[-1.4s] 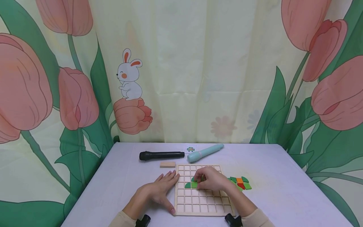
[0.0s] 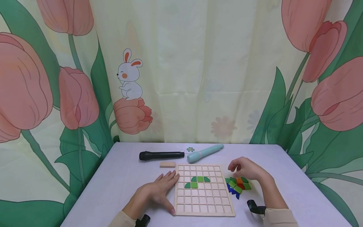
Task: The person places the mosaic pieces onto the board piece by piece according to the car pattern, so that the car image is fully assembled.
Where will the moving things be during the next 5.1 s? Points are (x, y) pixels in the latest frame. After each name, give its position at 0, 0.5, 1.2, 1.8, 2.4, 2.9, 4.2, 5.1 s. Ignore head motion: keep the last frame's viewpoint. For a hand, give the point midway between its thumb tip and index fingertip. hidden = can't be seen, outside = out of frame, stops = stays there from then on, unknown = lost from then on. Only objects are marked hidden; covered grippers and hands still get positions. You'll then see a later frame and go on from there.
orange square tile: (239, 181) (239, 180) (238, 179) (237, 176) (226, 170) (213, 171) (201, 184) (201, 185)
right hand: (233, 175) (240, 181) (239, 181) (238, 179) (228, 170) (215, 172) (204, 186) (203, 187)

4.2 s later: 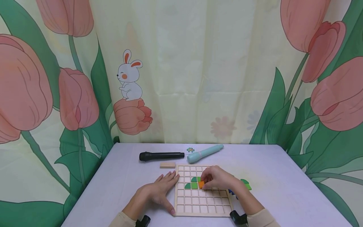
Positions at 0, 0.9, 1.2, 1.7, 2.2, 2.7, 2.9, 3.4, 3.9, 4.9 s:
right hand: (204, 186) (203, 188) (203, 187) (207, 182) (217, 174) (229, 174) (235, 177) (242, 185) (244, 189) (241, 184)

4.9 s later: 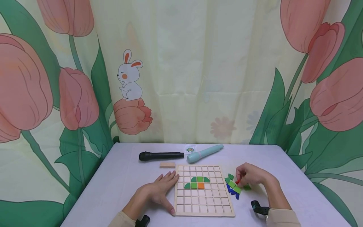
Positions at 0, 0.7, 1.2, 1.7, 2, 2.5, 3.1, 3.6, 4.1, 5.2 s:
red quarter-circle tile: (238, 182) (222, 172) (214, 174) (208, 180) (207, 183) (207, 186) stops
right hand: (241, 184) (224, 174) (215, 176) (210, 182) (209, 185) (209, 189) (208, 189) (209, 189) (209, 189) (225, 170)

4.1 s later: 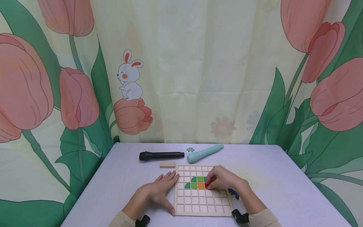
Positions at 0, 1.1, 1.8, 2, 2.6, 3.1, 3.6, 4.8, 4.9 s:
dark green quarter-circle tile: (231, 177) (231, 177) (230, 175) (230, 175) (229, 170) (218, 170) (210, 176) (214, 184) (214, 184)
right hand: (209, 188) (225, 170) (232, 177) (232, 178) (229, 173) (218, 170) (212, 176) (216, 186) (217, 187)

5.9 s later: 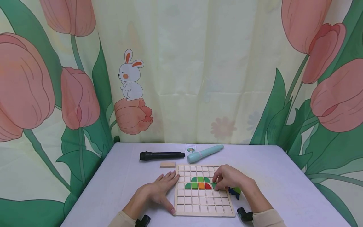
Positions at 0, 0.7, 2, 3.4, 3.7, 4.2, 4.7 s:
dark green quarter-circle tile: hidden hidden (227, 179) (224, 174) (220, 172) (210, 173) (200, 178)
right hand: (216, 188) (216, 187) (228, 178) (226, 175) (222, 173) (212, 173) (202, 179)

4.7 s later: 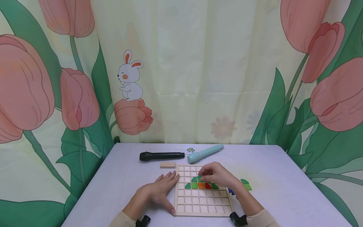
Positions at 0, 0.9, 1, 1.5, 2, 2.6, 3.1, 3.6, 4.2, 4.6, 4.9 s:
dark green quarter-circle tile: (200, 178) (187, 188) (187, 191) stops
right hand: (202, 179) (189, 191) (189, 192) (189, 194) (189, 194) (193, 183) (208, 173) (224, 174) (233, 183) stops

